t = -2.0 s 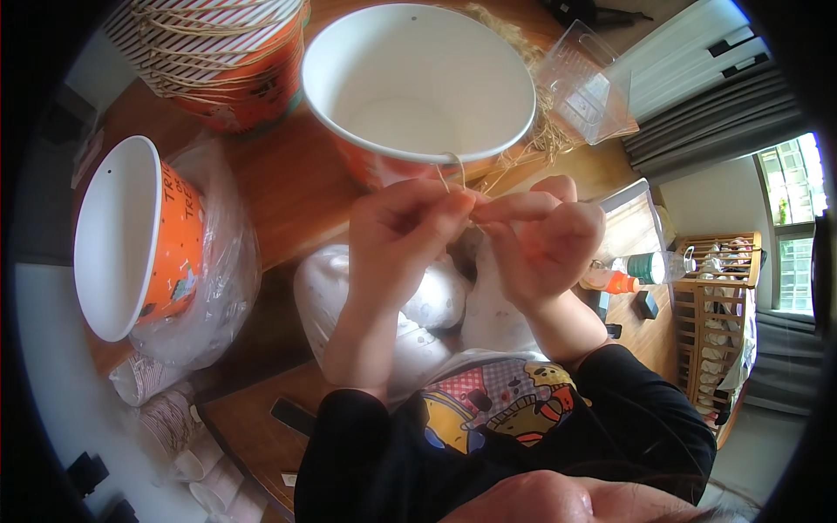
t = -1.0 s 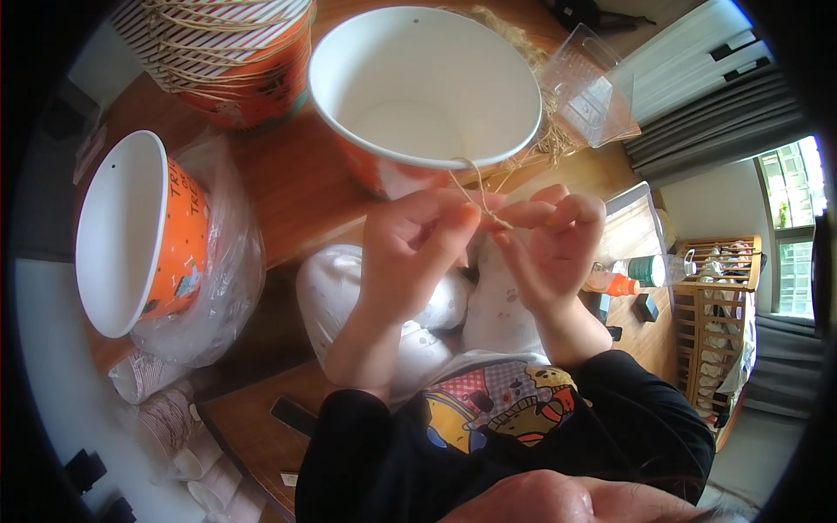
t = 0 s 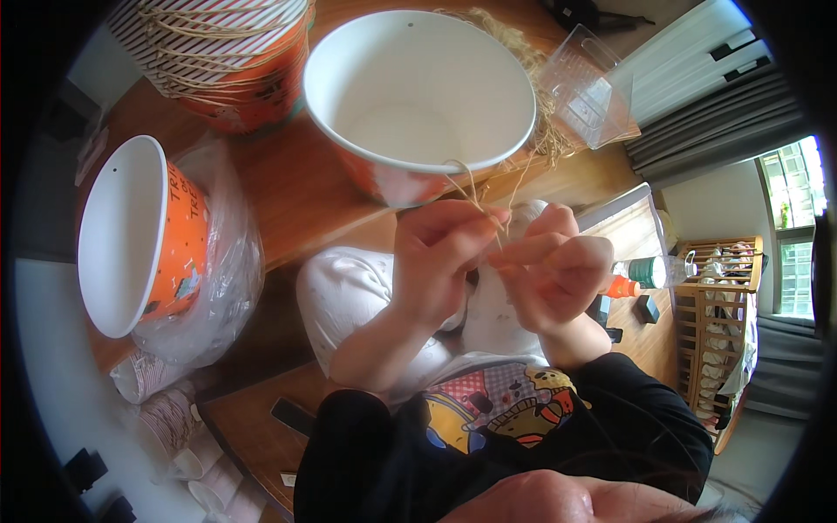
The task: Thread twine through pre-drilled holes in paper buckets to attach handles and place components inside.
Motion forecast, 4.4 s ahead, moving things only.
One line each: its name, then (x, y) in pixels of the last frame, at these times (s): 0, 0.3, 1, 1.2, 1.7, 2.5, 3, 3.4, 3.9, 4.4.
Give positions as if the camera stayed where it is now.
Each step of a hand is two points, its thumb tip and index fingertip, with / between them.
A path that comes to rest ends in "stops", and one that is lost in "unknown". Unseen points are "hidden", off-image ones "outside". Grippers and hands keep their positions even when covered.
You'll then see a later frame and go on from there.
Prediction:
orange paper bucket with white interior: (418, 110) (420, 109) (415, 102) (413, 101) (410, 105) (395, 113) (391, 117) (466, 114) (609, 227) (550, 221)
piece of jute twine: (497, 229) (472, 254) (463, 248) (466, 247) (455, 251) (456, 259) (498, 265) (522, 261) hidden hidden
left hand: (479, 220)/(494, 214) (448, 197)/(473, 196) (408, 185)/(455, 181) (416, 189)/(457, 184) (429, 179)/(469, 165) (448, 191)/(471, 190) (439, 190)/(459, 191) (507, 257)/(521, 236) (538, 307)/(550, 309) (388, 270)/(460, 248)
right hand: (491, 262)/(542, 255) (471, 292)/(471, 290) (480, 279)/(500, 297) (480, 279)/(500, 297) (463, 305)/(481, 316) (458, 308)/(477, 321) (627, 447)/(618, 463) (728, 172)/(742, 142) (647, 148)/(648, 136) (617, 178)/(610, 175)

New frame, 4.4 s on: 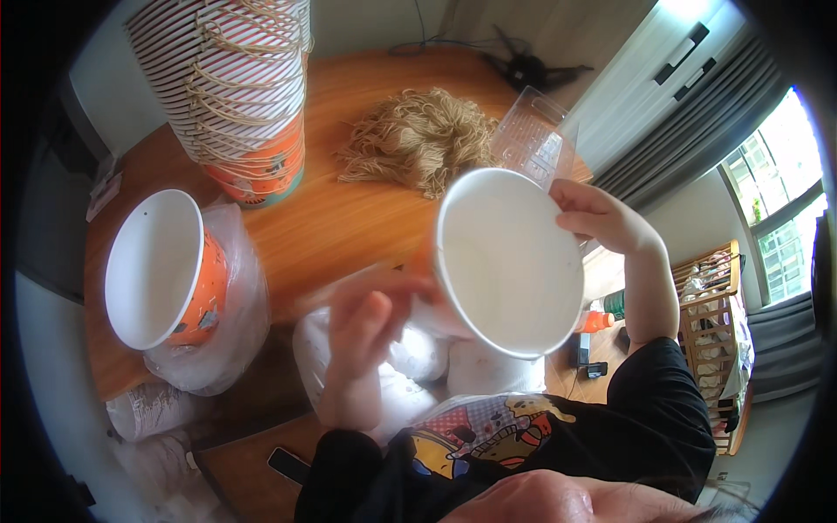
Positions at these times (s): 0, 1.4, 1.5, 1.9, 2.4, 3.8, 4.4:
orange paper bucket with white interior: (502, 264) (370, 188) stops
piece of jute twine: hidden (425, 180) (425, 181) (444, 217) (422, 205) (411, 202) (400, 198)
left hand: (368, 303)/(422, 288) (453, 294)/(473, 301) (469, 308)/(492, 297) (438, 278)/(460, 268) (454, 287)/(449, 280) (388, 274)/(390, 277) (394, 270)/(392, 267)
right hand: (556, 219)/(551, 217) (577, 227)/(552, 233) (584, 250)/(554, 252) (539, 316)/(524, 306) (448, 294)/(467, 257) (450, 259)/(458, 224) (431, 263)/(400, 220)

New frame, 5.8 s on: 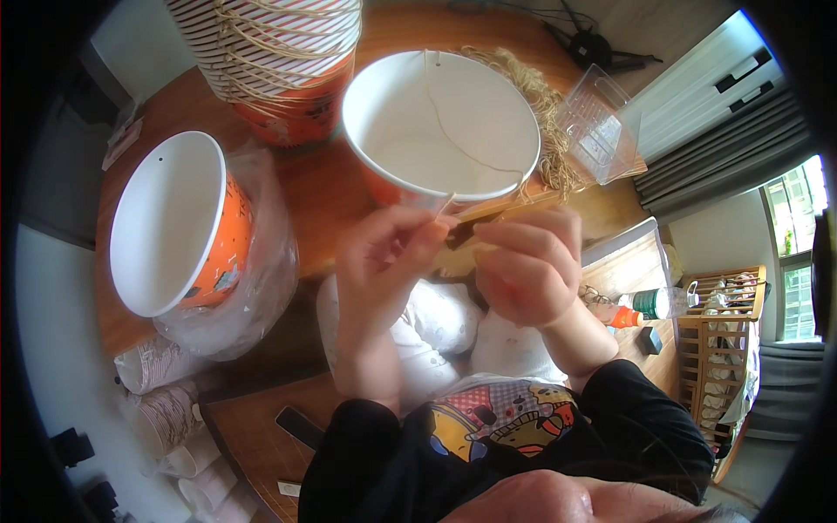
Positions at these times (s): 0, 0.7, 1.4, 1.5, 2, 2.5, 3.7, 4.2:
piece of jute twine: (481, 162) (476, 164) (484, 168) (484, 168) (481, 164) (479, 160) (442, 154) (443, 161)
left hand: (441, 230)/(444, 221) (439, 222)/(435, 206) (454, 227)/(447, 203) (451, 228)/(443, 203) (461, 238)/(454, 203) (453, 231)/(450, 208) (428, 221)/(423, 208) (423, 227)/(418, 211)
right hand: (482, 256)/(488, 251) (505, 206)/(521, 198) (477, 249)/(492, 231) (480, 243)/(499, 222) (475, 235)/(495, 214) (472, 231)/(499, 218) (450, 218)/(475, 215) (442, 226)/(456, 210)

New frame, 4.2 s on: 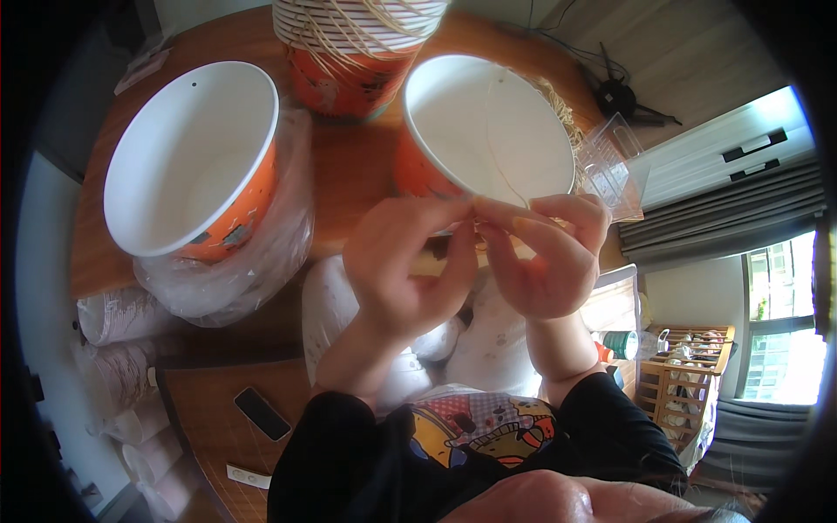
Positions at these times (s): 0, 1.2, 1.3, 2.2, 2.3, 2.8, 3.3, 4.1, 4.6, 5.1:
piece of jute twine: (500, 167) (495, 176) (497, 176) (496, 176) (497, 177) (498, 174) (495, 185) (519, 163) (521, 161) (528, 164)
left hand: (461, 226)/(464, 209) (462, 240)/(474, 225) (462, 238)/(475, 225) (474, 233)/(476, 227) (473, 233)/(476, 228) (476, 234)/(478, 227) (481, 255)/(478, 256) (493, 228)/(496, 216) (487, 225)/(491, 210) (486, 226)/(488, 220)
right hand: (479, 229)/(511, 216) (491, 238)/(533, 260) (491, 236)/(531, 258) (497, 234)/(524, 242) (499, 236)/(529, 239) (501, 241)/(510, 221) (507, 242)/(552, 232) (498, 236)/(519, 226) (504, 233)/(521, 220) (537, 228)/(557, 225)

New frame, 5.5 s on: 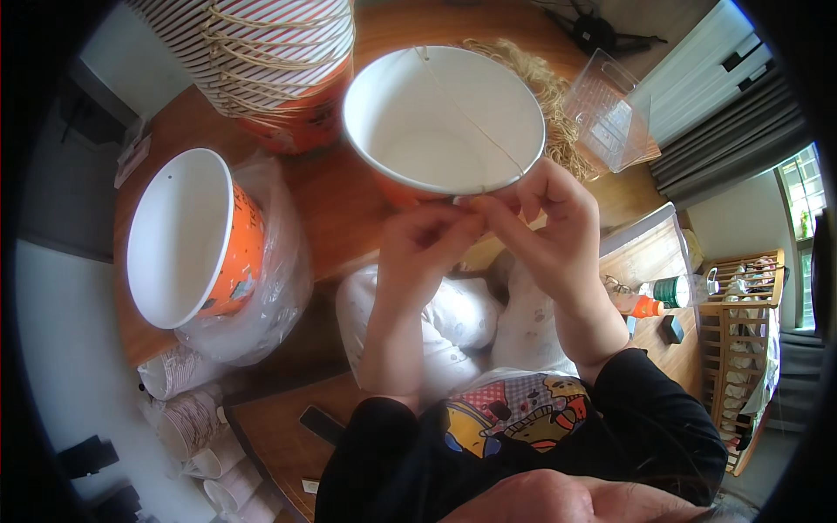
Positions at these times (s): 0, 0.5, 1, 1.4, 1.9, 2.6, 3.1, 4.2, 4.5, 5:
piece of jute twine: (489, 137) (487, 138) (498, 152) (496, 146) (497, 148) (499, 141) (505, 145) (510, 139) (510, 141) (508, 150)
left hand: (470, 223)/(476, 219) (472, 225)/(481, 219) (471, 216)/(480, 217) (469, 214)/(478, 207) (464, 208)/(467, 197) (495, 221)/(490, 206) (495, 224)/(488, 220) (501, 236)/(503, 222) (500, 235)/(499, 226) (493, 219)/(498, 214)
right hand: (482, 202)/(528, 216) (482, 200)/(533, 218) (489, 229)/(540, 257) (494, 232)/(547, 245) (497, 227)/(551, 229) (516, 210)/(554, 215) (486, 206)/(530, 214) (521, 241)/(548, 234) (520, 245)/(545, 240) (519, 258)/(536, 256)

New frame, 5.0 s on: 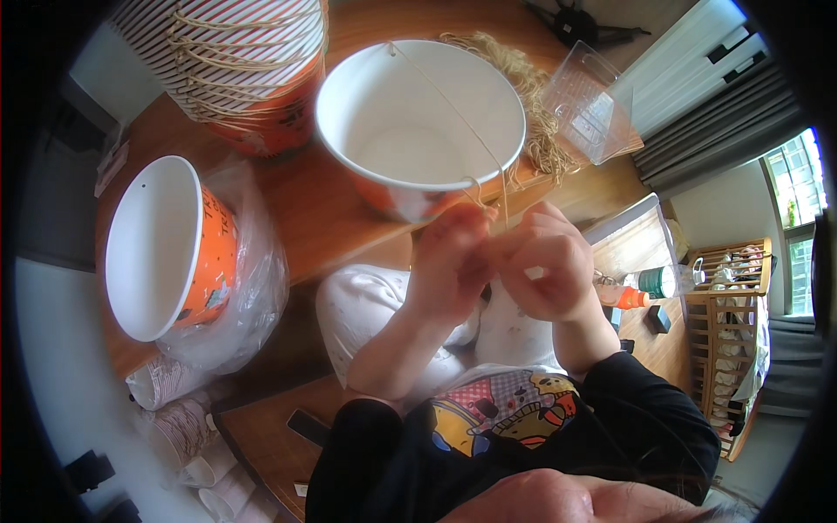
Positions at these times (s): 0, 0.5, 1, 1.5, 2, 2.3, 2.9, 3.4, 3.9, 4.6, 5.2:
orange paper bucket with white interior: (420, 129) (426, 130) (427, 120) (499, 163) (542, 181) (559, 247) hidden hidden hidden hidden hidden
piece of jute twine: (484, 144) (487, 178) (493, 213) (499, 201) (565, 199) (527, 147) hidden hidden hidden hidden (143, 7)
left hand: (470, 215)/(475, 210) (452, 191)/(467, 201) (450, 187)/(453, 196) (481, 295)/(494, 266) (511, 267)/(489, 272) (541, 354)/(499, 346) unknown
right hand: (498, 255)/(514, 254) (497, 278)/(511, 286) (516, 268)/(537, 272) (543, 253)/(570, 252) (574, 234)/(601, 221) (615, 213)/(595, 191) (563, 225)/(545, 206) (541, 198)/(539, 191) (523, 194)/(521, 190) (509, 195)/(511, 190) (497, 199)/(499, 194)

